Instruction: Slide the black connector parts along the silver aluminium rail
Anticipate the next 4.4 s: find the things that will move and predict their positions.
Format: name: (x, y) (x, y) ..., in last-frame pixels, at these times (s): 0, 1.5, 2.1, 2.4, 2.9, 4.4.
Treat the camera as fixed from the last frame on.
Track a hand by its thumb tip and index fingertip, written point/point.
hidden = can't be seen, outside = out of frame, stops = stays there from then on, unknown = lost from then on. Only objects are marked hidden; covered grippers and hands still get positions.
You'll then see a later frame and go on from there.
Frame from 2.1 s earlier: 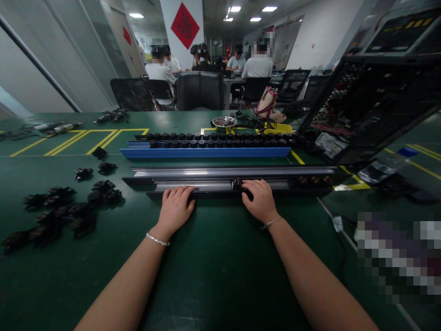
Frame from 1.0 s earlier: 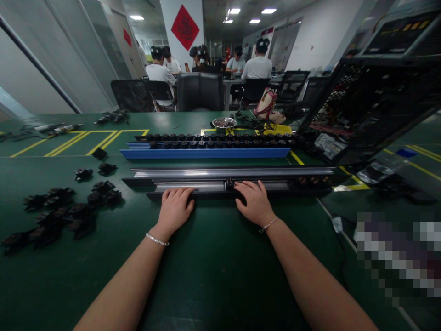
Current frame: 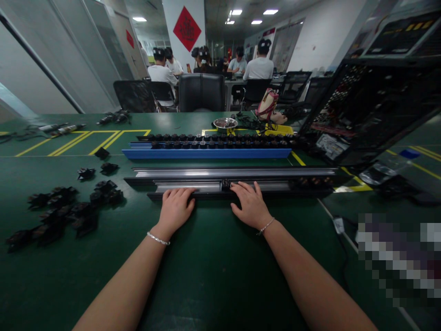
black plastic connector: (225, 185) (218, 186) (216, 185) (214, 184) (211, 183) (197, 183)
left hand: (193, 199)/(196, 190) (213, 210)/(221, 190) (217, 209)/(224, 187) (221, 207)/(224, 184) (218, 202)/(221, 184) (207, 192)/(205, 183)

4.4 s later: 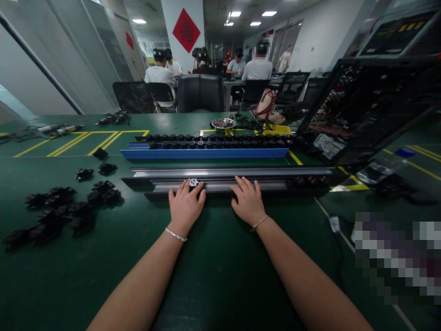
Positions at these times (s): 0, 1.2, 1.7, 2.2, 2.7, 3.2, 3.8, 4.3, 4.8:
black plastic connector: (194, 183) (186, 184) (182, 183) (179, 183) (169, 183) (164, 184) (160, 183) (148, 184) (121, 191)
left hand: (204, 191)/(202, 182) (193, 189)/(194, 183) (188, 188)/(190, 183) (184, 188)/(186, 183) (175, 188)/(178, 183) (170, 188)/(172, 183) (165, 187)/(167, 182) (153, 186)/(156, 183) (128, 190)/(130, 188)

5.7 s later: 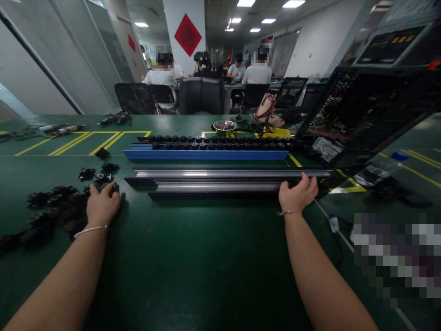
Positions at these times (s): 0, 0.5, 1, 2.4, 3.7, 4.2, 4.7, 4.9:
black plastic connector: (298, 183) (295, 184) (289, 183) (265, 183) (253, 184) (249, 184) (245, 185) (240, 184)
left hand: (119, 191)/(113, 183) (181, 194)/(181, 179) (214, 193)/(211, 182) (218, 196)/(214, 191) (220, 198)/(220, 187) (219, 199)/(221, 186) (215, 203)/(219, 188) (216, 203)/(220, 187)
right hand: (286, 183)/(301, 173) (289, 186)/(299, 177) (284, 186)/(291, 177) (260, 185)/(265, 178) (248, 184)/(253, 185) (245, 185)/(252, 186) (243, 187)/(248, 187) (243, 189)/(244, 186)

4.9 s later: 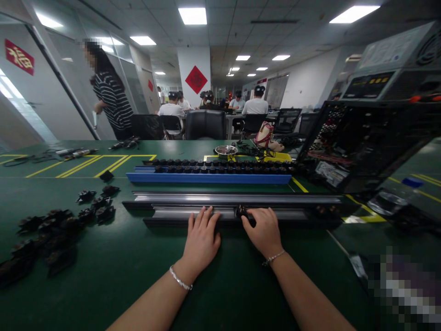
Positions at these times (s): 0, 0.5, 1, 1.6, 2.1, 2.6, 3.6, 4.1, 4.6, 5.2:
black plastic connector: (241, 211) (229, 210) (226, 211) (222, 212) (220, 210) (215, 210) (203, 209) (194, 209) (190, 208) (184, 209)
left hand: (215, 232)/(220, 214) (218, 233)/(226, 215) (220, 235)/(229, 214) (220, 235)/(230, 214) (221, 231)/(228, 211) (220, 230)/(223, 210) (218, 224)/(211, 207) (210, 222)/(201, 207) (203, 219)/(197, 206) (197, 215)/(191, 205)
right hand: (244, 217)/(246, 213) (238, 224)/(234, 214) (238, 227)/(232, 212) (235, 230)/(228, 215) (236, 230)/(227, 215) (240, 226)/(237, 214) (237, 226)/(240, 221) stops

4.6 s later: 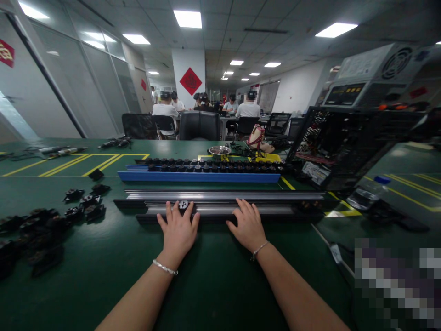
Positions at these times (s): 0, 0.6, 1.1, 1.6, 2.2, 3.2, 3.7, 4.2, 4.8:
black plastic connector: (183, 205) (178, 205) (174, 205) (165, 205) (157, 206) (137, 205) (110, 210) (85, 216) (86, 219)
left hand: (196, 215)/(191, 203) (191, 211)/(184, 202) (185, 209)/(183, 201) (176, 207)/(174, 201) (166, 206)/(166, 201) (147, 202)/(147, 202) unknown
right hand: (229, 221)/(232, 217) (229, 221)/(233, 217) (229, 220)/(233, 217) (229, 221)/(232, 216) (229, 221)/(233, 216) (229, 221)/(233, 217) (229, 221)/(233, 217) (259, 203)/(261, 195) (291, 208)/(300, 199)

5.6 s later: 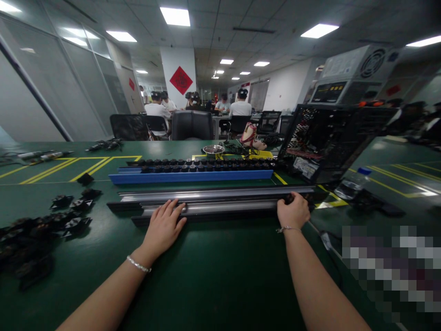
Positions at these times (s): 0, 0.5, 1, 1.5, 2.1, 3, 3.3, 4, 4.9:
black plastic connector: (289, 199) (287, 198) (285, 200) (277, 199) (272, 201) (262, 201) (260, 202) (255, 202) (240, 204)
right hand: (284, 200)/(292, 193) (282, 199)/(288, 192) (283, 198)/(284, 193) (280, 197)/(277, 194) (274, 197)/(270, 195) (267, 198)/(262, 196) (266, 198)/(260, 197) (262, 199)/(255, 198) (250, 204)/(243, 205)

